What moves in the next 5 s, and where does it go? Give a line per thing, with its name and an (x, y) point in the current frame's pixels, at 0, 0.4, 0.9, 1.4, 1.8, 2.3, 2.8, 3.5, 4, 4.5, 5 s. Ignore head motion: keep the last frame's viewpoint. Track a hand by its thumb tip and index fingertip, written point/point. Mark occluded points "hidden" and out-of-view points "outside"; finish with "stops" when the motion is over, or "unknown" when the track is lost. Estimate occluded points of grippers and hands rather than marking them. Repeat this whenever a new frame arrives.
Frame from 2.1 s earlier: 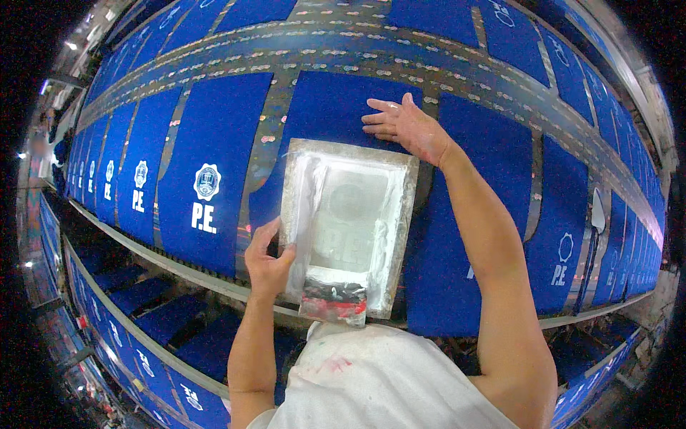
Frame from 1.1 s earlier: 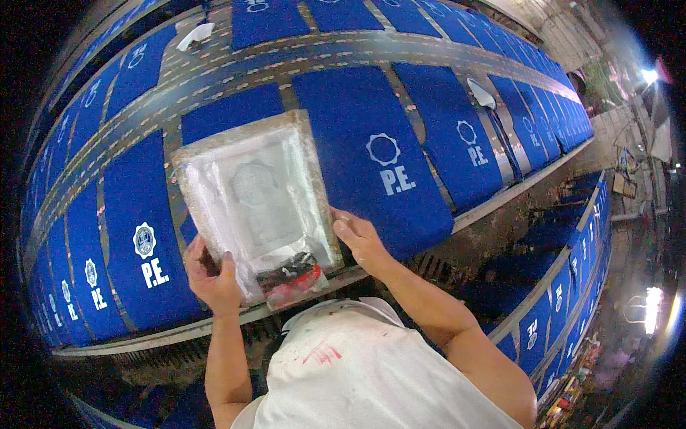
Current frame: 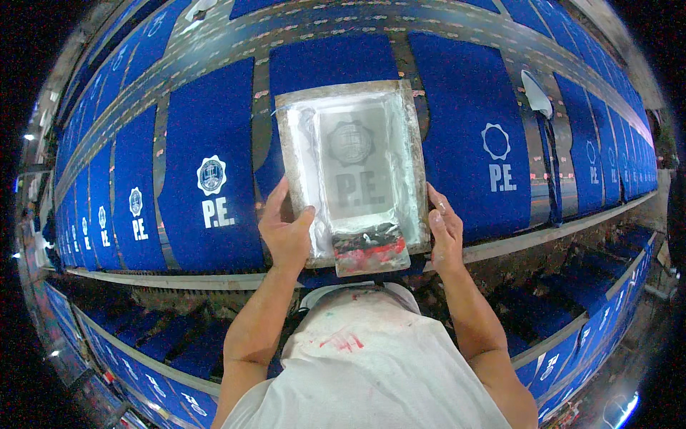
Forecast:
squeegee with red and black taped handle: (370, 252) (372, 249) (371, 246) (364, 250) (364, 233) (372, 243) (361, 142) (361, 168) (370, 228) (367, 210) (352, 120)
left hand: (310, 209)/(288, 178) (315, 207)/(293, 178) (312, 207)/(291, 179) (308, 203)/(282, 172) (298, 164)/(296, 140) (311, 165)/(306, 144) (309, 170)/(304, 146) (306, 170)/(304, 148) (295, 169)/(303, 149) (290, 177)/(303, 156) (292, 181)/(302, 158)
right hand: (429, 211)/(425, 185) (423, 212)/(429, 187) (420, 211)/(426, 187) (385, 272)/(369, 253) (381, 245)/(360, 230) (390, 253)/(367, 237) (373, 151)/(353, 138) (378, 176)/(355, 171) (388, 236)/(366, 223) (383, 220)/(360, 206) (372, 127)/(350, 119)

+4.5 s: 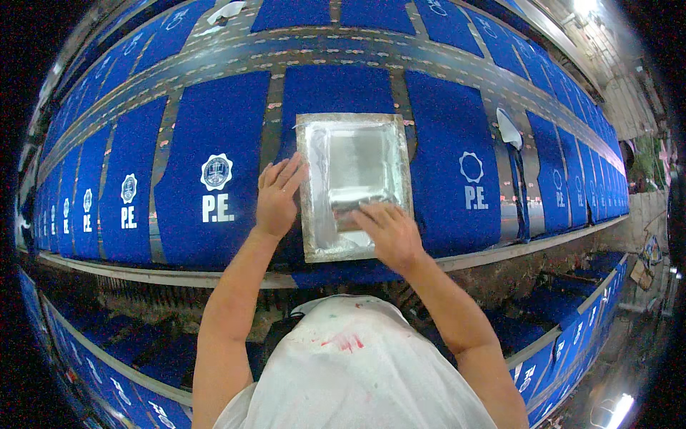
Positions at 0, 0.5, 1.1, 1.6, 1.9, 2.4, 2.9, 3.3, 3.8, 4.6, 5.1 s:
wooden screen printing frame: (355, 186) (355, 186) (355, 186) (355, 186) (355, 186) (355, 186) (355, 186) (355, 186) (357, 183) (466, 184) (470, 187)
squeegee with red and black taped handle: (361, 218) (354, 138) (359, 214) (359, 213) (363, 239) (353, 139) (360, 228) (361, 252) (365, 257) (475, 243) (477, 242)
left hand: (290, 185)/(305, 165) (292, 188)/(306, 167) (291, 190)/(306, 167) (291, 189)/(305, 168) (291, 189)/(303, 169) (290, 190)/(300, 170) (288, 187)/(302, 170) (305, 206)/(300, 182) (308, 219)/(313, 205) (431, 211)/(435, 201) (436, 211)/(438, 203)
right hand: (374, 228)/(356, 213) (371, 146)/(352, 137) (384, 211)/(364, 204) (374, 216)/(355, 208) (379, 244)/(360, 234) (373, 147)/(353, 137) (377, 238)/(356, 225) (372, 271)/(358, 251) (414, 230)/(417, 209) (503, 228)/(502, 207) (502, 229)/(501, 208)

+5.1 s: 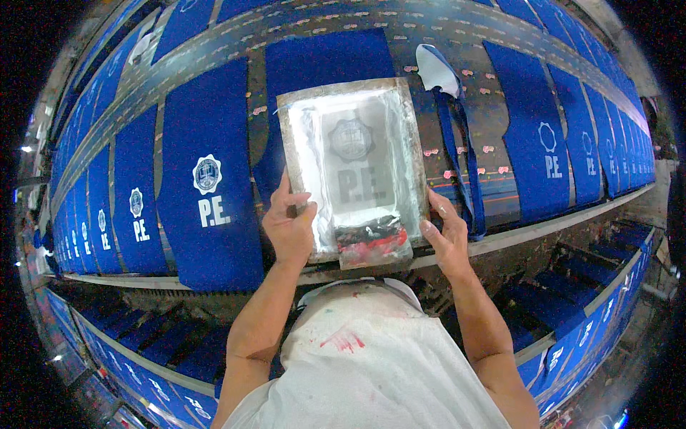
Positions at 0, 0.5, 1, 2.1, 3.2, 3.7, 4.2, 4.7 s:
squeegee with red and black taped handle: (373, 243) (371, 243) (366, 228) (358, 126) (368, 232) (373, 235) (363, 159) (352, 131)
left hand: (313, 206)/(307, 198) (311, 205)/(306, 197) (313, 196)/(299, 169) (295, 174)/(303, 157) (290, 173)/(300, 153) (291, 174)/(302, 153) (295, 174)/(303, 154) (296, 177)/(303, 156)
right hand: (420, 223)/(427, 190) (415, 228)/(423, 194) (383, 241)/(363, 226) (373, 134)/(351, 121) (384, 239)/(358, 230) (397, 244)/(378, 231) (379, 168)/(357, 158) (369, 134)/(350, 129)

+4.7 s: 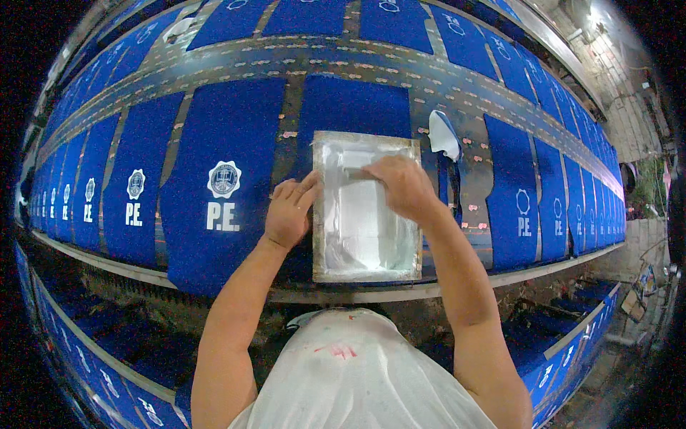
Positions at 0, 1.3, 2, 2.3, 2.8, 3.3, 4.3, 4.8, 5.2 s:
wooden screen printing frame: (367, 207) (367, 207) (367, 207) (367, 207) (365, 203) (363, 201) (274, 291) (391, 268) (498, 224)
squeegee with red and black taped handle: (369, 174) (376, 260) (376, 192) (374, 255) (377, 270) (373, 277) (305, 355) (379, 356) (506, 284)
left hand: (307, 203)/(318, 185) (308, 198)/(320, 183) (306, 197)/(319, 183) (304, 194)/(320, 180) (320, 220)/(313, 188) (304, 236)/(305, 228) (230, 336)/(219, 327) (262, 322)/(246, 307) (464, 253)/(468, 239)
right hand: (382, 180)/(367, 172) (391, 266)/(372, 254) (390, 200)/(368, 192) (386, 265)/(365, 250) (397, 273)/(398, 249) (411, 260)/(414, 224) (361, 353)/(340, 298) (446, 346)/(447, 289) (529, 276)/(526, 248)

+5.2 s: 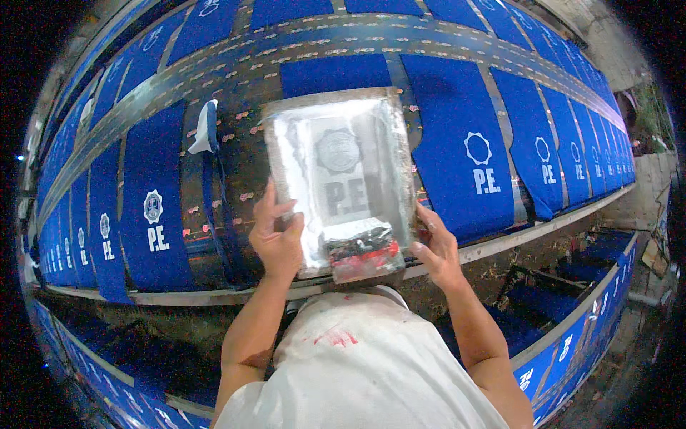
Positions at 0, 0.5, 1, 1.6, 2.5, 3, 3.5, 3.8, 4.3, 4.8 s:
wooden screen printing frame: (341, 180) (358, 182) (357, 184) (359, 182) stops
squeegee with red and black taped handle: (364, 254) (379, 252) (378, 254) (374, 246) (375, 229) (356, 139) (363, 172) (376, 243) (380, 247) (363, 142)
left hand: (296, 219)/(289, 204) (316, 213)/(312, 204) (314, 215)/(308, 206) (316, 211)/(308, 192) (296, 187)/(308, 165) (297, 191)/(306, 170) (296, 189)/(306, 169) (296, 182)/(307, 163) (298, 183)/(308, 161) (299, 184)/(306, 168)
right hand: (409, 245)/(413, 204) (421, 240)/(426, 205) (422, 240)/(425, 206) (384, 263)/(367, 243) (389, 242)/(371, 222) (377, 149)/(356, 133) (384, 178)/(358, 170) (392, 254)/(370, 238) (394, 255)/(377, 240) (380, 153)/(360, 138)

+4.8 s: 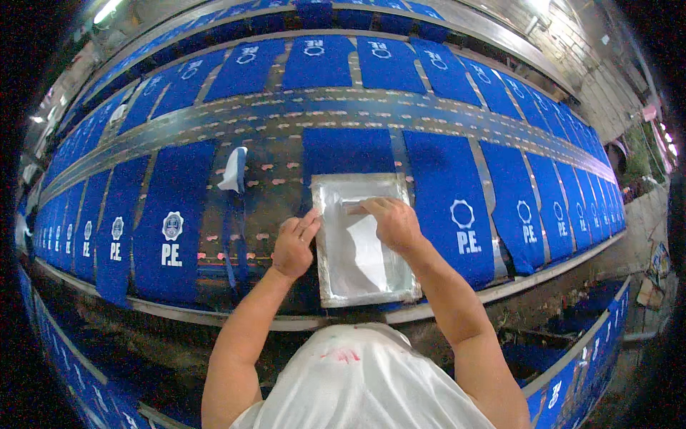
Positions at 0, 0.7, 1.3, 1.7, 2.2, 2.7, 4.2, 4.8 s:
wooden screen printing frame: (364, 239) (364, 239) (364, 239) (364, 239) (364, 239) (364, 239) (364, 238) (397, 222)
squeegee with red and black taped handle: (367, 208) (350, 239) (372, 194) (373, 276) (370, 186) (376, 282) (371, 294) (401, 288)
left hand: (309, 237)/(317, 224) (308, 240)/(320, 221) (308, 236)/(320, 218) (310, 236)/(321, 218) (299, 236)/(312, 211) (298, 234)/(310, 214) (322, 257)/(323, 234) (347, 251)/(348, 235)
right hand: (379, 219)/(365, 205) (368, 236)/(351, 238) (384, 199)/(368, 192) (392, 276)/(372, 270) (379, 198)/(363, 189) (390, 280)/(371, 277) (408, 287)/(414, 262) (444, 279)/(446, 250)

